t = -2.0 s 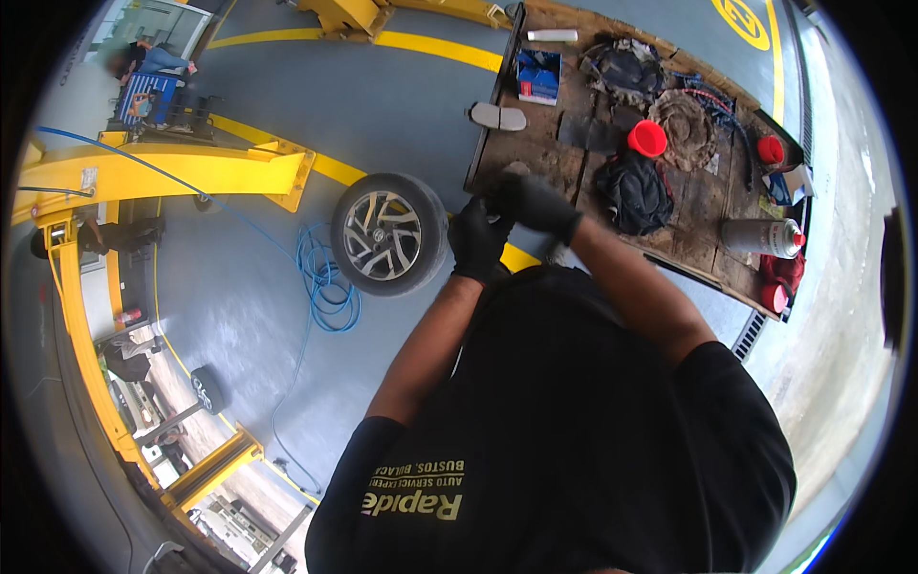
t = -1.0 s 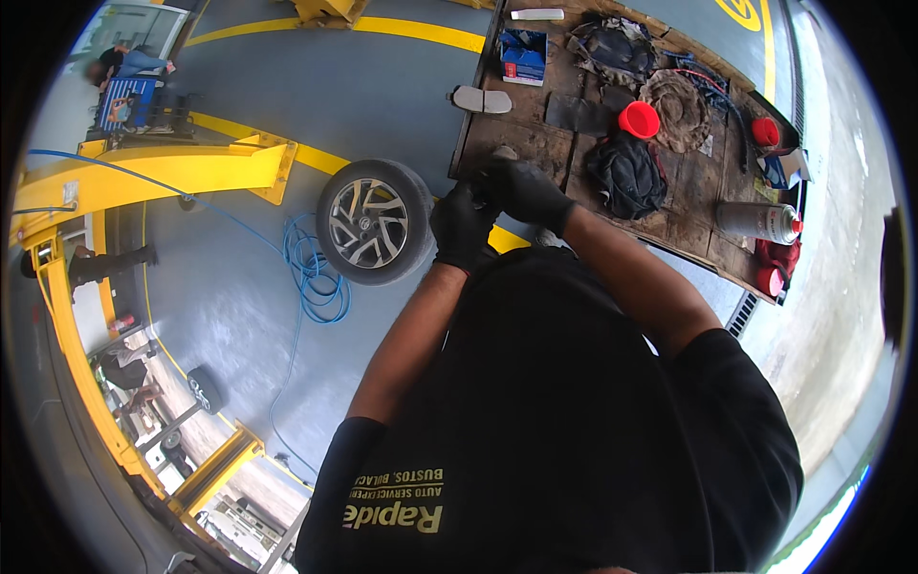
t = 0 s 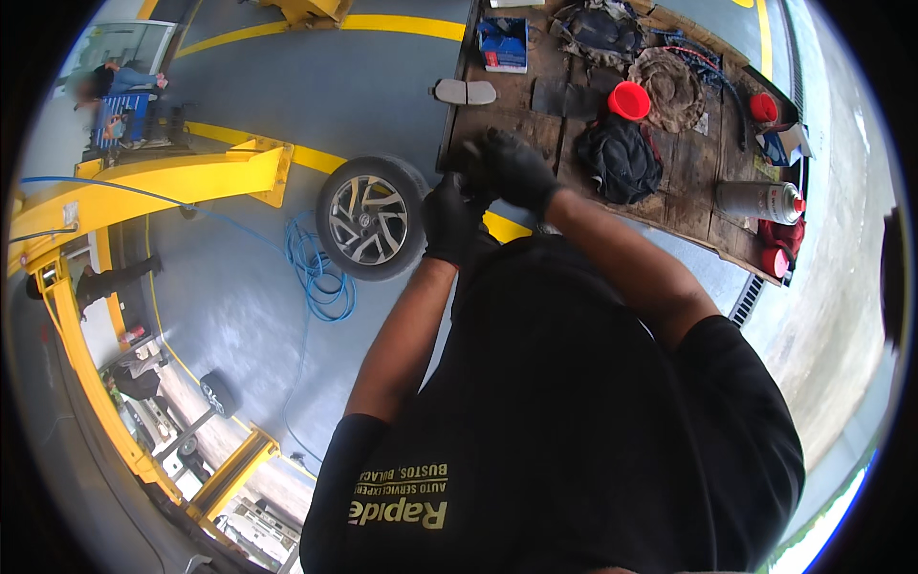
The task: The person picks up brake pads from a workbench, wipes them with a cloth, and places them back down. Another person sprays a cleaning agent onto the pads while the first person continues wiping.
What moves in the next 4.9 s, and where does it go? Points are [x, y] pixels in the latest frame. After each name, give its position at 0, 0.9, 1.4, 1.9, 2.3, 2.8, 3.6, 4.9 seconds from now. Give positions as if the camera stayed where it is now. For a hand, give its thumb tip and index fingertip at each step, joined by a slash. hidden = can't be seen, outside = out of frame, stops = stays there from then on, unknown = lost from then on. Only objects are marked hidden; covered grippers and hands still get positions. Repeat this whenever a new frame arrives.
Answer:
grey slotted brake pad: hidden [488, 159] [483, 156] [487, 158] [491, 160] [498, 157] [489, 146] [461, 128]
dark sandpaper sheet: [473, 158] [527, 102] [496, 158] [477, 157] [539, 108] [546, 146] [534, 151] [556, 149]
left hand: [495, 192]/[473, 185] [500, 189]/[471, 178] [496, 188]/[475, 181] [495, 185]/[474, 172] [506, 184]/[473, 164] [505, 168]/[492, 139] [498, 162]/[483, 133] [472, 143]/[454, 105]
right hand: [479, 171]/[473, 155] [508, 106]/[503, 100] [497, 174]/[488, 147] [468, 172]/[472, 162] [556, 86]/[538, 78] [541, 144]/[537, 130] [523, 154]/[524, 138] [541, 146]/[543, 130]

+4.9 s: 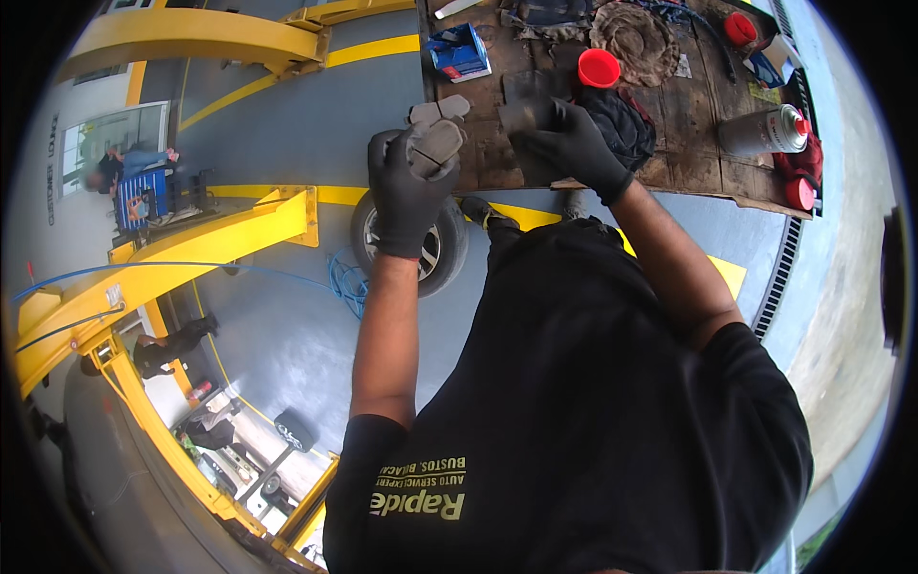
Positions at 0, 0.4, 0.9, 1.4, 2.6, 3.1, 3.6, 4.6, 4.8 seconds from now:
grey slotted brake pad: [433, 149] [455, 152] [459, 151] [434, 142] [469, 174] [456, 153] [428, 138] [452, 147] [448, 142]
dark sandpaper sheet: [532, 141] [502, 127] [508, 128] [526, 115] [518, 104] [514, 107] [503, 147] stops
left hand: [449, 159]/[419, 131] [470, 160]/[444, 129] [470, 154]/[443, 128] [456, 151]/[419, 125] [446, 174]/[458, 153] [429, 143]/[463, 126] [391, 112]/[413, 102] [428, 109]/[421, 108] [425, 107]/[420, 106]
right hand: [516, 142]/[516, 126] [484, 130]/[484, 109] [491, 128]/[492, 111] [519, 117]/[517, 98] [512, 100]/[503, 84] [516, 118]/[510, 98] [505, 159]/[510, 141] [488, 147]/[495, 136] [484, 138]/[490, 130]

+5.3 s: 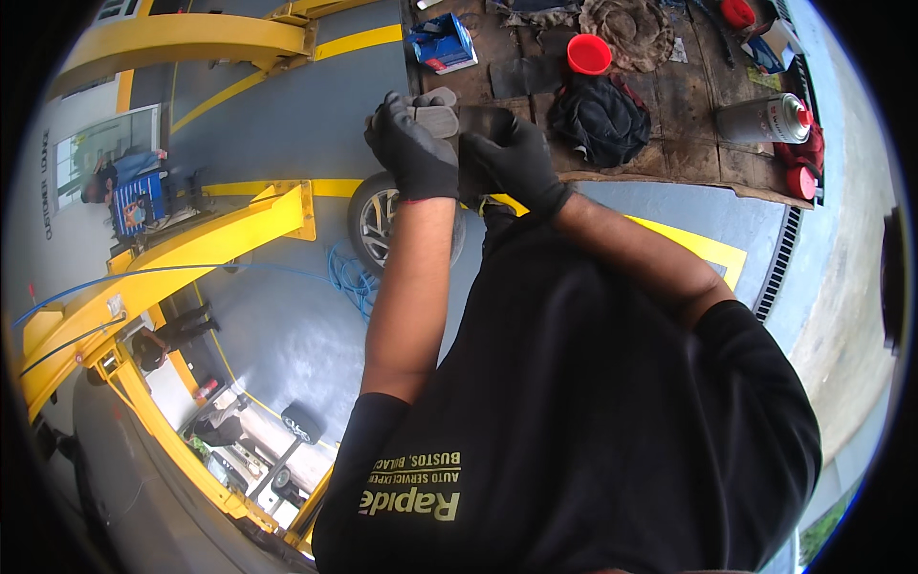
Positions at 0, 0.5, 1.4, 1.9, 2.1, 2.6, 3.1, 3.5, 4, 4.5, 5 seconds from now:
grey slotted brake pad: [429, 122] [426, 114] [445, 142] stops
grey slotted brake pad: [432, 99] [432, 99] [432, 99] [432, 99] [426, 102] [490, 124] [487, 155] [467, 138] [442, 141] [439, 146] [413, 178]
dark sandpaper sheet: [483, 143] [486, 139] [585, 117] [594, 119] [595, 117] [551, 121] [538, 121] [523, 117] [533, 124] [507, 126] [490, 115]
left hand: [390, 95]/[402, 98] [381, 97]/[398, 97] [458, 150]/[446, 126] [428, 122]/[422, 85] [423, 122]/[427, 89] [486, 145]/[475, 111] [486, 161]/[479, 121] [463, 151]/[455, 114] [461, 153]/[441, 123] [475, 149]/[449, 123] [456, 160]/[443, 123]
right hand: [464, 136]/[474, 127] [471, 125]/[470, 123] [590, 121]/[583, 101] [597, 122]/[590, 99] [596, 119]/[590, 96] [536, 110]/[533, 100] [520, 121]/[508, 111] [508, 123]/[500, 111] [519, 116]/[518, 107] [490, 122]/[496, 114] [472, 115]/[458, 103]

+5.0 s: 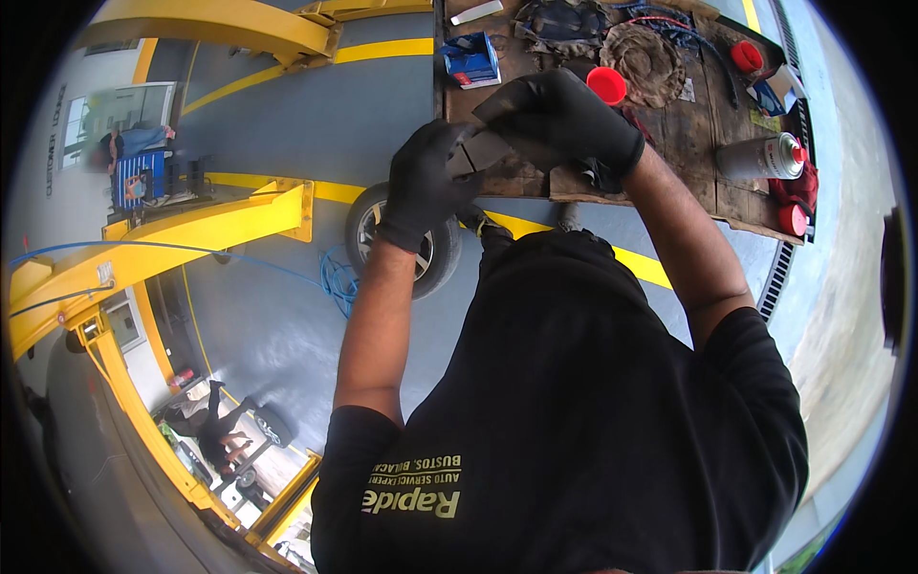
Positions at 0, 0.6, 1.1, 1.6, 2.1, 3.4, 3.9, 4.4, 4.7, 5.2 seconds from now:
grey slotted brake pad: [476, 154] [472, 156] [436, 145] [444, 152] [456, 163] [478, 152] [444, 145] [462, 151] [471, 168] [441, 128]
dark sandpaper sheet: [516, 129] [516, 127] [580, 147] [522, 153] [501, 141] [522, 145] [540, 155] [512, 146] [513, 154] [609, 162]
left hand: [477, 168]/[471, 130] [475, 175]/[467, 136] [443, 162]/[439, 140] [420, 144]/[422, 125] [456, 144]/[457, 127] [495, 168]/[479, 121] [457, 144]/[426, 99] [472, 149]/[467, 132] [474, 153]/[467, 150] [457, 140]/[448, 114]
right hand: [501, 126]/[489, 114] [500, 128]/[486, 122] [568, 139]/[558, 133] [509, 147]/[505, 142] [486, 129]/[490, 124] [503, 153]/[491, 138] [518, 147]/[516, 138] [489, 134]/[496, 127] [494, 145]/[496, 137] [602, 160]/[597, 148]

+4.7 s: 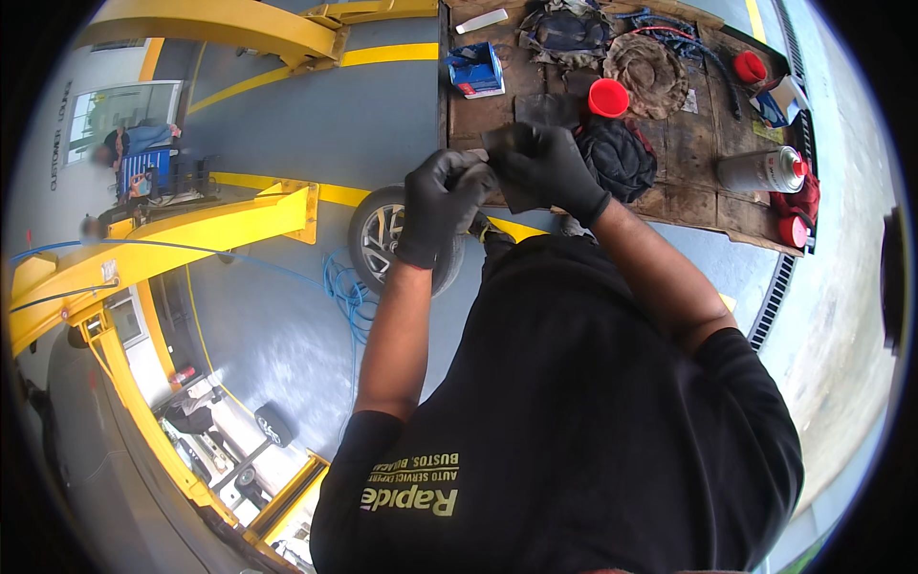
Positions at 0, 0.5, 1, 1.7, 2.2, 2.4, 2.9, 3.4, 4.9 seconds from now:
grey slotted brake pad: [465, 164] [465, 164] [465, 164] [465, 164] [465, 164] [468, 163] [462, 91] stops
grey slotted brake pad: [472, 182] [443, 139] [454, 118] [454, 118] [455, 66] stops
dark sandpaper sheet: [514, 166] [609, 173] [604, 171] [615, 178] [621, 171] [620, 175] [621, 167] [616, 161] [606, 158]
left hand: [475, 167]/[468, 163] [459, 150]/[450, 125] [465, 106]/[434, 70] [479, 87]/[458, 54] [478, 86]/[472, 66] [476, 189]/[479, 155] [477, 106]/[471, 87] [474, 146]/[474, 130] [493, 180]/[487, 176]
right hand: [495, 158]/[497, 150] [603, 171]/[598, 159] [595, 180]/[592, 165] [608, 171]/[608, 159] [613, 167]/[616, 152] [609, 168]/[614, 149] [622, 161]/[623, 151] [612, 162]/[615, 140] [602, 153]/[601, 134]

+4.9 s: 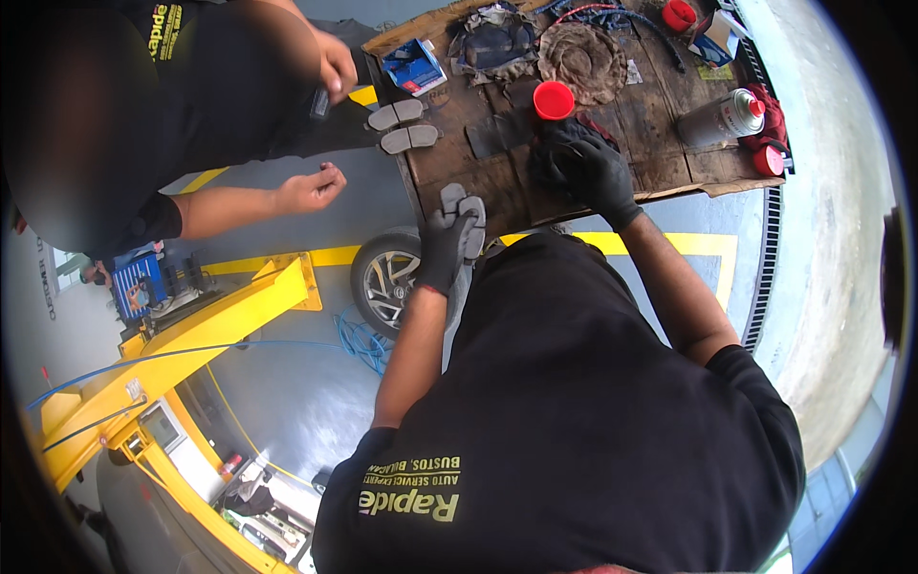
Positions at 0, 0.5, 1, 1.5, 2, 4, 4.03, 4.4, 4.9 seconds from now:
dark sandpaper sheet: [568, 161] [569, 165] [512, 170] [478, 219] [484, 209] [487, 227] [479, 213] stops
dark worn brake pad: [472, 227] [482, 213] [482, 213] [472, 220] [473, 220] [487, 208] [485, 204] stops
whitish worn brake pad: [452, 207] [431, 222] [429, 233] stops
left hand: [469, 213]/[463, 209] [436, 220]/[420, 226] [433, 235]/[397, 238] [491, 233]/[485, 234] [490, 230]/[486, 228] [473, 241]/[469, 224] [474, 242]/[471, 224] [468, 238]/[468, 219] [486, 239]/[471, 217]
right hand: [563, 157]/[556, 140] [563, 165]/[555, 150] [507, 182]/[487, 164] [494, 227]/[477, 226] [489, 227]/[477, 223] [477, 251]/[466, 237] [477, 246]/[468, 233] [475, 238]/[465, 224] [479, 234]/[462, 220]

